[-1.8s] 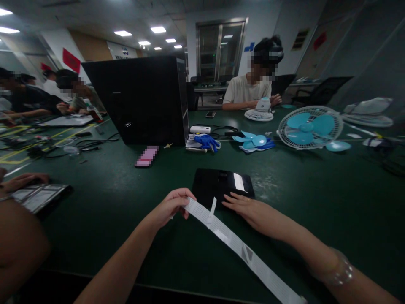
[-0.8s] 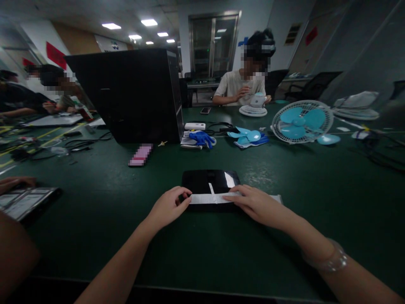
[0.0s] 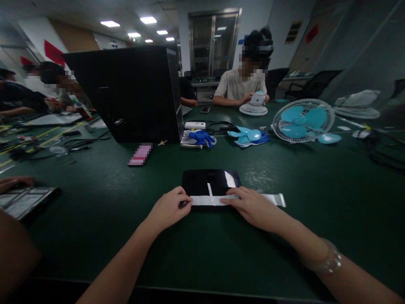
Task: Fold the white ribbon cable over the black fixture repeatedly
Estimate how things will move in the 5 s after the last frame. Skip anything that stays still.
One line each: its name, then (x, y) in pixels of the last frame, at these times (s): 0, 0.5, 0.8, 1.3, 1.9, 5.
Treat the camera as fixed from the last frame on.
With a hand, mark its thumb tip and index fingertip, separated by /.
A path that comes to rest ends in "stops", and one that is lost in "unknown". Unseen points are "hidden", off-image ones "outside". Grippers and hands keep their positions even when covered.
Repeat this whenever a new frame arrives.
left hand: (192, 204)/(194, 204) (189, 193)/(190, 192) (184, 187)/(185, 190) stops
right hand: (236, 204)/(220, 200) (224, 217)/(213, 196) (221, 221)/(210, 198) (223, 214)/(215, 188) (224, 212)/(217, 187) unknown

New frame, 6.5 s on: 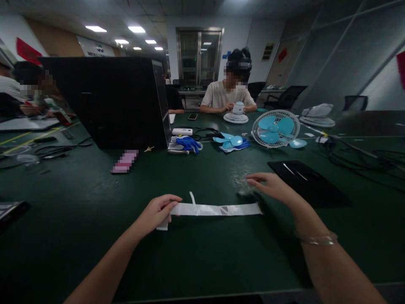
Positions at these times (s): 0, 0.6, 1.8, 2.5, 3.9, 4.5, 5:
white ribbon cable: (213, 210) (216, 213) (206, 232) (212, 204) (212, 207) (236, 185) (289, 177)
flat black fixture: (305, 182) (291, 179) (195, 195) (197, 195) (194, 195) (230, 175) (302, 178)
left hand: (177, 203)/(181, 203) (181, 211)/(185, 212) (180, 220)/(181, 223) (176, 204)/(180, 200) (154, 183)/(162, 186) (160, 186)/(165, 187) (162, 188)/(166, 188)
right hand: (251, 180)/(247, 176) (266, 181)/(268, 177) (219, 221)/(196, 217) (226, 206)/(207, 202) (210, 220)/(203, 190) (236, 191)/(239, 174) (282, 174)/(305, 178)

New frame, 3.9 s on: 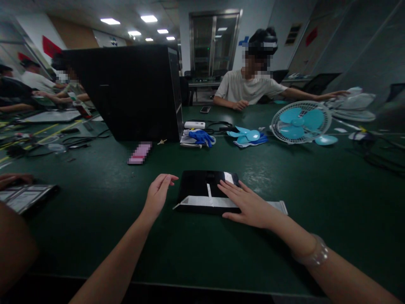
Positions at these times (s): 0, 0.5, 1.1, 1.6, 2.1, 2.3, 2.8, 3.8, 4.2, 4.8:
white ribbon cable: (227, 203) (252, 182) (314, 177) (315, 178) (314, 172) (281, 167) (235, 201) (223, 194) (228, 200) (231, 218)
flat black fixture: (209, 190) (247, 172) (334, 179) (334, 180) (334, 180) (334, 180) (334, 180) (283, 169) (269, 166) (216, 181)
left hand: (169, 176)/(176, 179) (174, 179)/(179, 180) (176, 181)/(180, 181) (177, 181)/(181, 181) (178, 182)/(181, 181) (178, 181)/(182, 180) (192, 197)/(196, 196) (182, 187)/(188, 186) (185, 190)/(191, 191) (188, 192)/(190, 195)
right hand: (224, 216)/(217, 186) (252, 189)/(255, 171) (307, 173)/(335, 179) (308, 182)/(317, 175) (305, 173)/(315, 164) (276, 170)/(275, 155) (243, 210)/(229, 192) unknown

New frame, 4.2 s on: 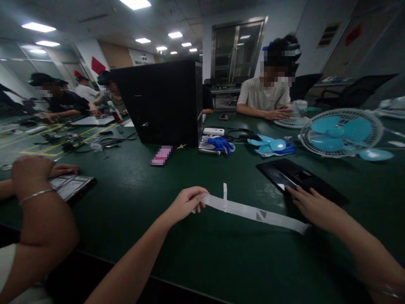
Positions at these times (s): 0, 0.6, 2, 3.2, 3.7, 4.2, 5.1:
white ribbon cable: (250, 212) (253, 231) (247, 209) (246, 209) (265, 198) (349, 199) (318, 187)
flat black fixture: (297, 180) (236, 190) (230, 195) (231, 194) (253, 185) (357, 194) outside
left hand: (205, 195)/(210, 197) (207, 198)/(209, 201) (205, 199)/(207, 199) (196, 185)/(199, 184) stops
right hand: (294, 199)/(287, 187) (259, 219)/(239, 206) (242, 218)/(232, 202) (243, 221)/(233, 199) (260, 206)/(255, 189) (337, 195)/(350, 195) unknown

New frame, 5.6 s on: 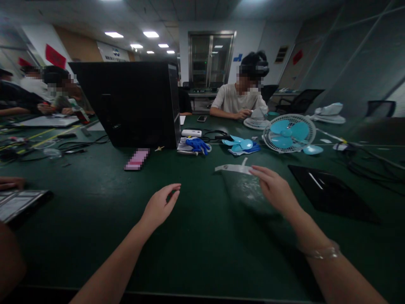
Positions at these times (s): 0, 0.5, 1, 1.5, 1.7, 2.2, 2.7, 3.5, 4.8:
white ribbon cable: (258, 173) (225, 199) (228, 214) (231, 223) (231, 226) (229, 231) (226, 211) (221, 204) (222, 207)
flat black fixture: (330, 192) (330, 192) (330, 191) (264, 175) (227, 179) (212, 190) (207, 196) stops
left hand: (178, 191)/(180, 185) (180, 192)/(185, 189) (182, 198)/(186, 191) (185, 202)/(190, 198) (185, 201)/(190, 198) (184, 198)/(189, 197) (182, 195)/(188, 190) (181, 201)/(182, 200) (181, 202)/(182, 200)
right hand: (262, 180)/(248, 171) (236, 204)/(223, 188) (286, 179)/(293, 173) (260, 189)/(255, 179) (238, 200)/(228, 188) (229, 217)/(213, 206) (228, 216)/(212, 197) (242, 209)/(224, 199) (211, 228)/(203, 204)

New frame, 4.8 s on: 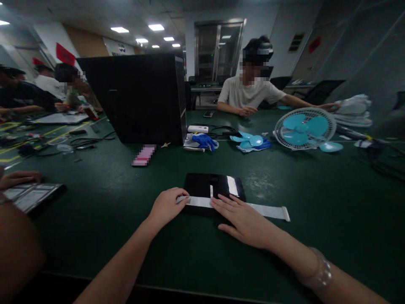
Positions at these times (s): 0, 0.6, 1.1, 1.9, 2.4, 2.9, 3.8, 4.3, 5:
white ribbon cable: (230, 206) (230, 206) (239, 202) (315, 183) (313, 184) (304, 183) (236, 215) (238, 217) (239, 234)
flat black fixture: (215, 193) (213, 194) (223, 189) (333, 188) (333, 189) (333, 189) (333, 189) (330, 188) (215, 193)
left hand: (188, 199)/(189, 198) (180, 183)/(183, 186) (180, 184)/(183, 186) (183, 186)/(185, 188) (183, 186)/(185, 188) (183, 187)/(184, 188) (192, 197)/(193, 201) (194, 202)/(196, 204) (197, 210)/(192, 219)
right hand: (219, 227)/(210, 202) (225, 219)/(215, 194) (237, 213)/(230, 185) (302, 184)/(317, 184) (297, 192)/(305, 182) (295, 182)/(301, 174) (264, 184)/(268, 176) (291, 181)/(302, 181) (242, 217)/(223, 205)

